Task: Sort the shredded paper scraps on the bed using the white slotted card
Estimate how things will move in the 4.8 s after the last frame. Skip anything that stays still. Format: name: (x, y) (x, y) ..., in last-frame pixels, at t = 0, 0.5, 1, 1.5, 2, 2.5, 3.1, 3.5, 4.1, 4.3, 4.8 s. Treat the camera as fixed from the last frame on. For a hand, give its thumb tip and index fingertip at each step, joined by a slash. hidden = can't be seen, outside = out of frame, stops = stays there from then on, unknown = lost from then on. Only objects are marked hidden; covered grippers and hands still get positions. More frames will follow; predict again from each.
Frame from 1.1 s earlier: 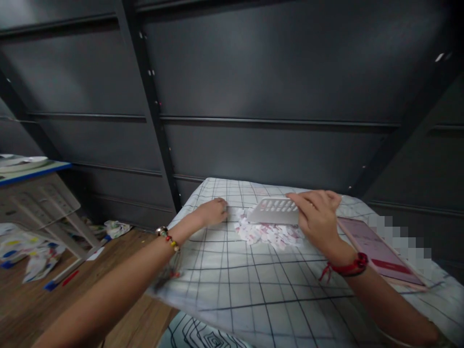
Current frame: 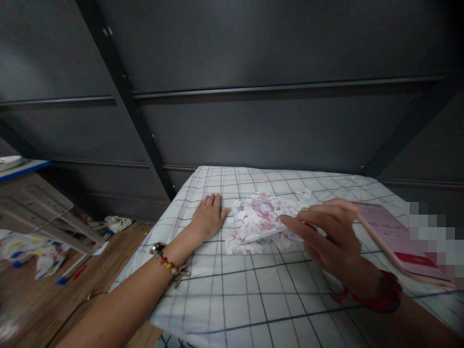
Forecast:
white slotted card: (267, 235) (265, 242) (272, 232) (272, 227) (278, 223) (283, 231) (282, 241) (281, 247) (277, 249) (276, 250) (283, 237)
small clump of white paper scraps: hidden hidden hidden hidden hidden (253, 255) (249, 268) (247, 277) (250, 286) stops
right hand: (298, 222)/(281, 223) (297, 226)/(280, 230) (309, 219)/(292, 221) (308, 216)/(290, 215) (321, 212)/(299, 213) (311, 218)/(294, 221) unknown

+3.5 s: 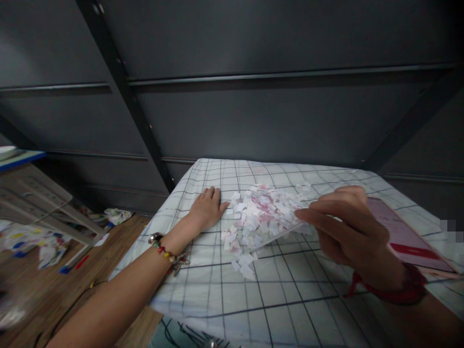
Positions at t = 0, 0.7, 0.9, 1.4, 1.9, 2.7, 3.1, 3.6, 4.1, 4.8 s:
white slotted card: (279, 236) (275, 238) (274, 239) (281, 227) (283, 230) (282, 236) (292, 232) (285, 241) (289, 224) (301, 229)
small clump of white paper scraps: (245, 264) (247, 273) (247, 273) (247, 273) (247, 273) (249, 274) (249, 281) (241, 289) stops

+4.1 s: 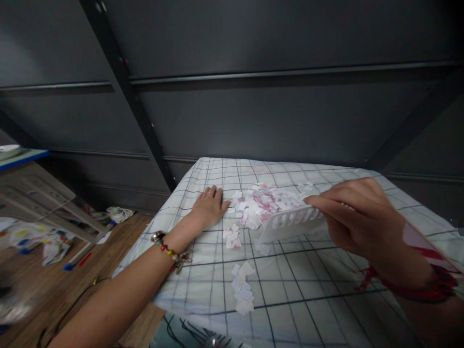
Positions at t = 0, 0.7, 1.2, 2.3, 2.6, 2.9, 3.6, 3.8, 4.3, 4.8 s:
white slotted card: (291, 223) (304, 228) (300, 227) (304, 232) (300, 229) (301, 235) (301, 232) (295, 231) (291, 226) (292, 230)
right hand: (327, 207)/(305, 208) (334, 204)/(315, 208) (334, 204)/(313, 208) (331, 207)/(316, 209) (329, 205)/(312, 208) (328, 207)/(311, 210) (327, 208)/(312, 212) (325, 209)/(308, 212) (324, 209)/(306, 212) (326, 213)/(307, 216)

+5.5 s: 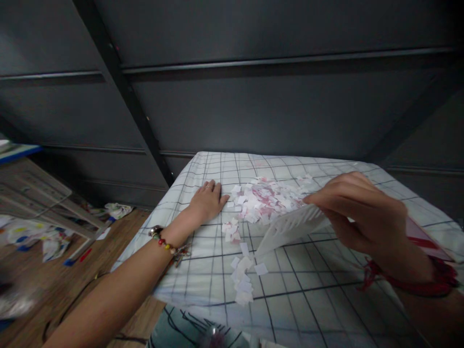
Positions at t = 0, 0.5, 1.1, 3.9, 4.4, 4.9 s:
white slotted card: (290, 228) (290, 237) (291, 234) (281, 228) (275, 233) (274, 227)
right hand: (323, 205)/(307, 209) (320, 210)/(302, 212) (327, 212)/(309, 215) (319, 213)/(301, 214) (310, 216)/(292, 216) (309, 213)/(292, 211)

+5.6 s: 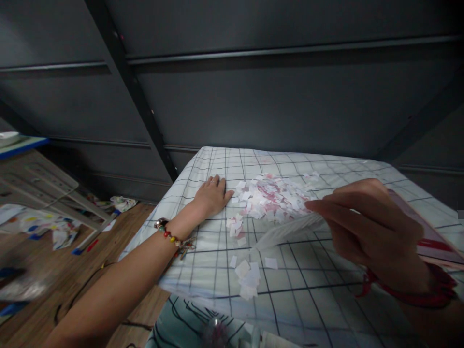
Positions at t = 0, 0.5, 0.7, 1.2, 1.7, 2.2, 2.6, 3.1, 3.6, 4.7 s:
white slotted card: (287, 232) (281, 236) (275, 245) (282, 229) (324, 292) (296, 314) (268, 290) outside (356, 315) (308, 223)
small clump of white paper scraps: (247, 277) (248, 278) (248, 278) (251, 288) (251, 288) (251, 288) (251, 290) outside hidden hidden
left hand: (232, 191)/(224, 180) (232, 191)/(225, 180) (232, 190)/(225, 180) (231, 190)/(223, 180) (225, 196)/(218, 183) (194, 223)/(192, 206) (195, 223)/(194, 207) (196, 222)/(194, 205) (198, 218)/(197, 199) (237, 187)/(232, 177)
right hand: (323, 211)/(304, 212) (321, 217)/(301, 218) (317, 221)/(297, 224) (328, 208)/(306, 213) (430, 322)/(369, 302) (393, 337)/(342, 326) (319, 271)/(291, 276) (431, 319)/(394, 343) (461, 302)/(414, 308) (361, 222)/(332, 217)

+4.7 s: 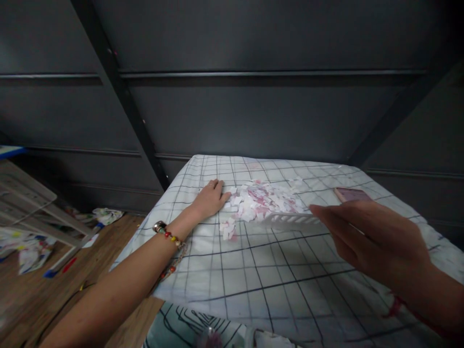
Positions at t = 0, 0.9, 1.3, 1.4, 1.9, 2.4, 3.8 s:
white slotted card: (291, 220) (288, 247) (276, 256) (276, 249) (275, 244) (270, 244) (260, 269)
left hand: (229, 193)/(224, 183) (215, 218)/(210, 202) (206, 243)/(206, 220) (206, 244)/(205, 221) (205, 242)/(204, 222) (204, 242)/(204, 222) (201, 240)/(204, 224)
right hand: (332, 217)/(310, 214) (341, 257)/(310, 241) (339, 270)/(307, 252) (332, 264)/(302, 248) (326, 253)/(300, 242) (320, 249)/(295, 241) (312, 280)/(284, 270)

